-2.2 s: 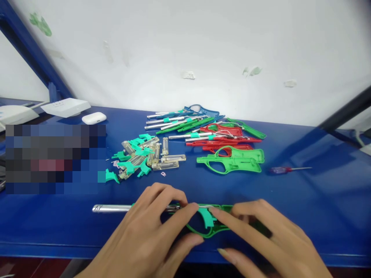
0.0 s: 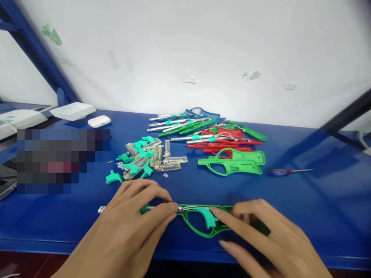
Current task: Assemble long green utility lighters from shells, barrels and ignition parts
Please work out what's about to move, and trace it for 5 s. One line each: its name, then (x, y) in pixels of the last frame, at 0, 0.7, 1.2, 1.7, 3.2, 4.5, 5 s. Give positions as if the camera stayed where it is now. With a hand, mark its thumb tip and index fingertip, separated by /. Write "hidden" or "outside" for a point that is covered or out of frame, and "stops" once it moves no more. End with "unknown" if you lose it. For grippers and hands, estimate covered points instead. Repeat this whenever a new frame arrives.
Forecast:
green lighter shell with metal barrel and teal trigger: (191, 213) (197, 210) (200, 214) stops
left hand: (162, 208)/(178, 212) (168, 212)/(188, 211) (112, 174)/(122, 169) (105, 164)/(115, 145) (115, 179)/(131, 173) (113, 179)/(68, 227) (118, 174)/(101, 210)
right hand: (227, 233)/(214, 212) (238, 232)/(227, 214) unknown

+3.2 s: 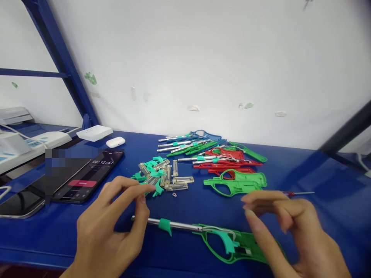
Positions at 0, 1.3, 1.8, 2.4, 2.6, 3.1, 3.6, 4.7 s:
clear plastic gas tank: (175, 168) (175, 168) (175, 166) (217, 186) (228, 198) (233, 217) (227, 224) (229, 225)
tiny metal valve lever: (174, 195) (174, 195) (174, 195) (182, 200) (186, 203) (197, 211) (205, 218) (212, 228)
left hand: (138, 196)/(152, 192) (136, 196)/(106, 237) (142, 192)/(129, 224) (150, 199)/(170, 199) (161, 195)/(170, 201) (186, 210)/(196, 218) (192, 217)/(204, 224) (212, 227)/(209, 226)

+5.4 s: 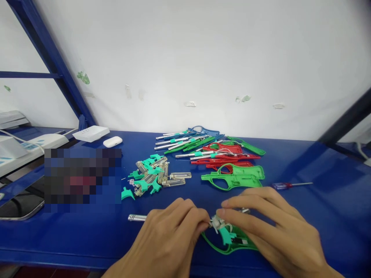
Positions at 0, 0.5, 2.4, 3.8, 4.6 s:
green lighter shell with metal barrel and teal trigger: (209, 234) (209, 234) (217, 225) (248, 240) (235, 237)
clear plastic gas tank: (225, 219) (225, 222) (276, 209) (271, 234) (265, 233)
left hand: (197, 220)/(206, 230) (195, 216)/(203, 231) (203, 230)/(221, 232) (215, 231)/(231, 242) (227, 216)/(238, 229)
right hand: (241, 212)/(219, 216) (243, 215)/(218, 217) (263, 211)/(267, 206) (262, 234)/(257, 226) (260, 237)/(252, 225)

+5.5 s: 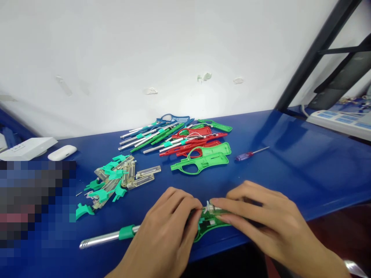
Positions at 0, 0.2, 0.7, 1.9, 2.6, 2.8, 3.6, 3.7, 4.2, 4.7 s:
clear plastic gas tank: (222, 211) (220, 211) (217, 211) (214, 212) (213, 211) (212, 212) (213, 211) (213, 211) (213, 212) (213, 214)
left hand: (193, 209)/(204, 216) (193, 213)/(205, 219) (207, 212)/(211, 209) (192, 209)/(204, 217) (194, 209)/(205, 216) (192, 212)/(203, 219) (192, 213)/(203, 218) (192, 211)/(204, 215) (194, 213)/(205, 221) (190, 214)/(204, 221)
right hand: (224, 214)/(211, 205) (225, 214)/(211, 204) (228, 214)/(209, 205) (226, 213)/(211, 210) (232, 211)/(215, 211) (232, 210)/(215, 211) (231, 212)/(216, 211) (232, 210)/(216, 210) (231, 210)/(219, 213) (228, 212)/(218, 211)

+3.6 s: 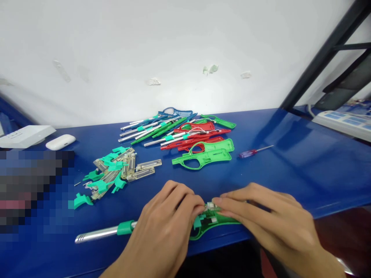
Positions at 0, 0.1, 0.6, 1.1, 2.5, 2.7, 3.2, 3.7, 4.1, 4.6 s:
green lighter shell with metal barrel and teal trigger: (196, 222) (196, 222) (198, 225) (197, 225) (192, 222) (192, 222) (188, 220) (186, 218) stops
clear plastic gas tank: (214, 207) (215, 206) (215, 208) (215, 210) (228, 220) (228, 220) (226, 219) (222, 219) (222, 219) (219, 218)
left hand: (193, 207)/(203, 213) (193, 206)/(204, 210) (195, 208)/(206, 216) (190, 208)/(204, 216) (188, 234)/(193, 216) (191, 229)/(197, 216) (190, 226)/(198, 220) (185, 227)/(201, 220) (180, 228)/(199, 225) (193, 227)/(202, 215)
right hand: (234, 208)/(217, 207) (236, 206)/(218, 205) (234, 206)/(221, 208) (230, 208)/(220, 207) (229, 219)/(219, 214) (229, 218)/(217, 213) (229, 220)/(216, 215) (235, 216)/(215, 214) (236, 216)/(218, 215) (233, 218)/(211, 213)

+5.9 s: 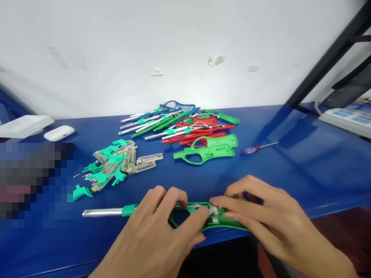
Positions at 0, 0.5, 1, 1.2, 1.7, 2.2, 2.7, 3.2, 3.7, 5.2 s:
clear plastic gas tank: (223, 208) (223, 208) (224, 208) (227, 205) (229, 205) (229, 204) (223, 204) (219, 209) (220, 207) (217, 209)
left hand: (195, 224)/(204, 213) (194, 221)/(206, 212) (197, 223)/(207, 212) (196, 221)/(205, 211) (197, 222)/(205, 212) (196, 224)/(204, 210) (198, 225)/(205, 204) (198, 225)/(206, 206) (199, 223)/(206, 205) (198, 225)/(204, 208)
right hand: (228, 212)/(211, 204) (231, 212)/(211, 205) (235, 208)/(211, 204) (237, 206)/(211, 205) (239, 205)/(212, 204) (237, 204)/(213, 204) (236, 203)/(220, 198) (233, 210)/(219, 210) (234, 206)/(220, 205) (232, 210)/(215, 207)

